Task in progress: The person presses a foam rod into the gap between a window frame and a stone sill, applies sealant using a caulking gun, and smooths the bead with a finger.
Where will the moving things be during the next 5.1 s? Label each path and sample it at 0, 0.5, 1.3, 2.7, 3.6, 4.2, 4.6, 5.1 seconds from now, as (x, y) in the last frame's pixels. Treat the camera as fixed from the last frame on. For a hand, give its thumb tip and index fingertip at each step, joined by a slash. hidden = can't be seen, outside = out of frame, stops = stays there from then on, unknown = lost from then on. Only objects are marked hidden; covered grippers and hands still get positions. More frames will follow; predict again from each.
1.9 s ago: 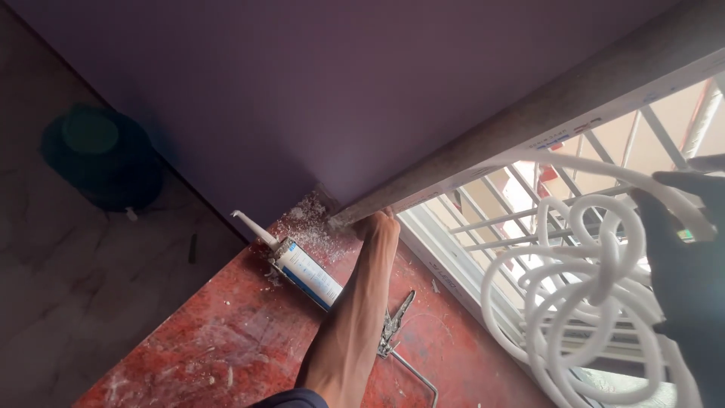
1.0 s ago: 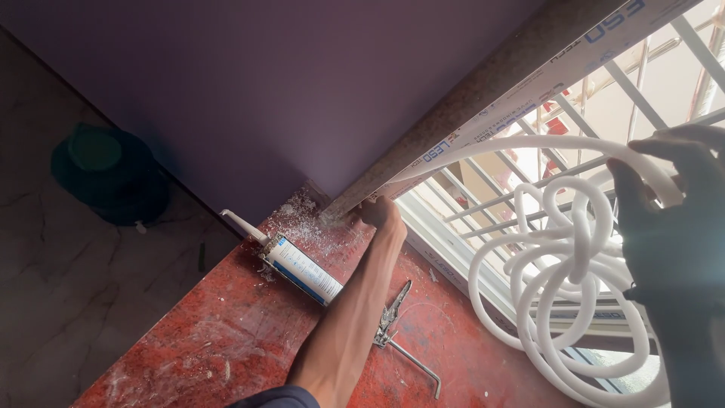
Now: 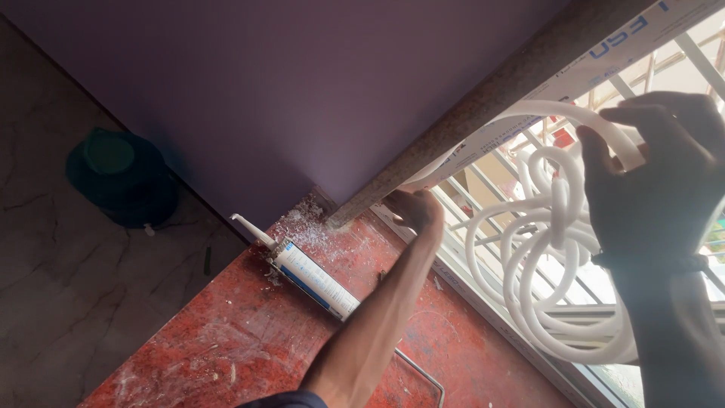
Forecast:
coiled white foam rod: (553, 236) (545, 248) (528, 271) (532, 270) (513, 264) (489, 285) (471, 269) (471, 273)
left hand: (417, 194)/(382, 184) (422, 195)/(382, 183) (430, 195)/(395, 168) (480, 179)/(445, 148) (474, 180)/(455, 137) (476, 141)/(483, 151) (483, 143)/(476, 155) (478, 150)/(481, 160)
right hand: (589, 136)/(612, 122) (580, 149)/(607, 143) (571, 170)/(590, 159) (567, 151)/(581, 143) (543, 145)/(553, 132) (508, 208)/(518, 196) (497, 159)/(488, 172) (491, 183)/(481, 193)

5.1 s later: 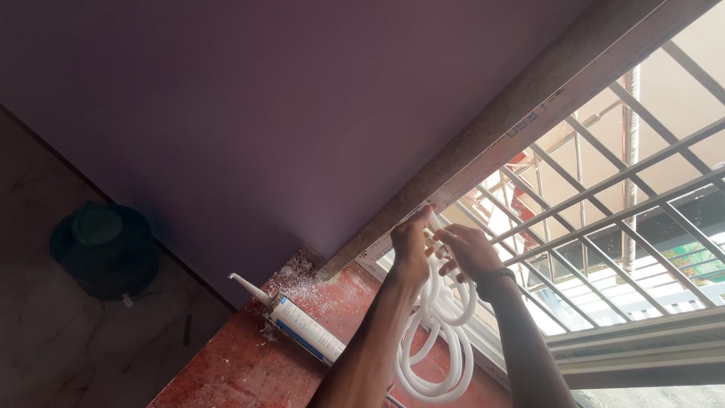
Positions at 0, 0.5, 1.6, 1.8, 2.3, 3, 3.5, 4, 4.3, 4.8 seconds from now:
left hand: (426, 207)/(431, 214) (427, 211)/(435, 214) (434, 201)/(433, 199) (436, 197)/(432, 196) (417, 260)/(421, 259) (264, 341)/(257, 332) (240, 337)/(223, 331) stops
right hand: (440, 235)/(434, 243) (442, 223)/(429, 234) (451, 238)/(446, 243) (461, 250)/(460, 255) unknown

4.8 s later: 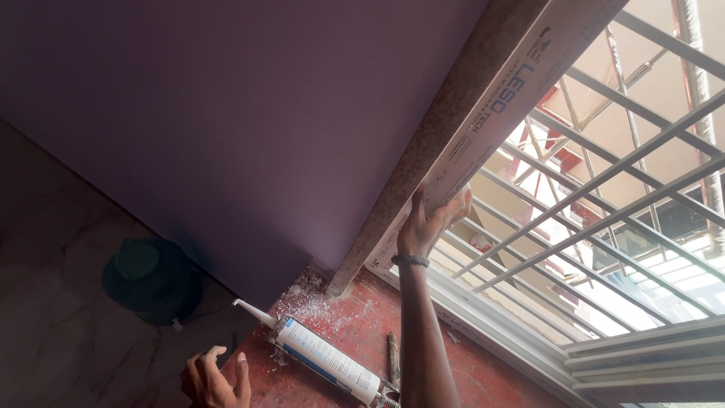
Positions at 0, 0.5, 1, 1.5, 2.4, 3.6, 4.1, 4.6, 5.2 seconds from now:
right hand: (422, 183)/(455, 183) (415, 194)/(467, 197) (399, 225)/(412, 194) (403, 225)/(414, 191) (398, 238)/(415, 208) (403, 204)/(445, 205) (406, 201)/(452, 206) (403, 204)/(443, 210) (384, 231)/(426, 232)

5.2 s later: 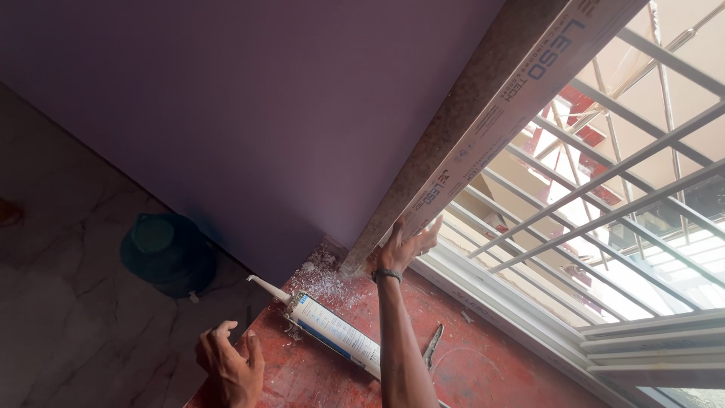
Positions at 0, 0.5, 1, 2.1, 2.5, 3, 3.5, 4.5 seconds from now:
caulking gun with white and blue sealant cartridge: (350, 342) (350, 342) (350, 342) (350, 342) (350, 342) (348, 384) outside (458, 335)
left hand: (252, 333)/(234, 325) (252, 332)/(234, 325) (249, 331)/(232, 325) (247, 331)/(234, 328) (289, 337)/(281, 354) (349, 346)/(313, 349) (462, 383)/(454, 392) (437, 290)/(446, 302)
right hand: (401, 213)/(446, 216) (388, 233)/(438, 228) (384, 240)/(426, 226) (412, 264)/(435, 262) (332, 367)/(366, 313) outside/(388, 380) outside (539, 388)/(537, 361)

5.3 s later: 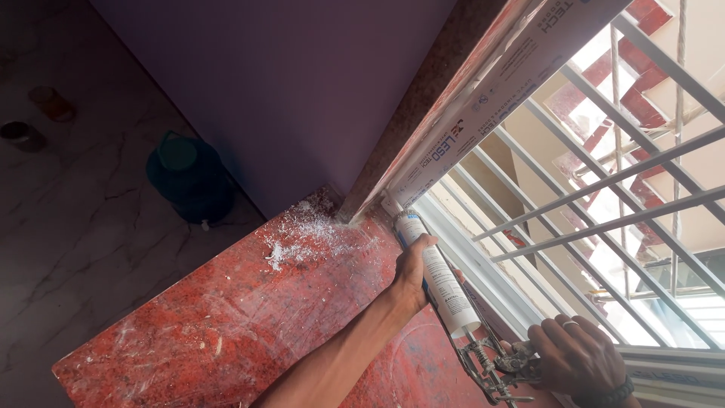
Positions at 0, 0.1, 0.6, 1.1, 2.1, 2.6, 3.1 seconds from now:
caulking gun with white and blue sealant cartridge: (442, 283) (442, 282) (447, 279) (456, 278) (498, 245) (531, 249) (565, 221)
left hand: (432, 237)/(438, 243) (433, 236)/(438, 242) (440, 231)/(444, 238) (452, 227)/(457, 235) (521, 186)/(502, 192) (559, 191)/(526, 185) (609, 156)/(560, 139)
right hand: (516, 348)/(537, 343) (517, 347)/(537, 342) (519, 349)/(547, 347) (529, 348)/(545, 343) (521, 346)/(526, 337) (516, 342)/(524, 329) (542, 316)/(547, 301)

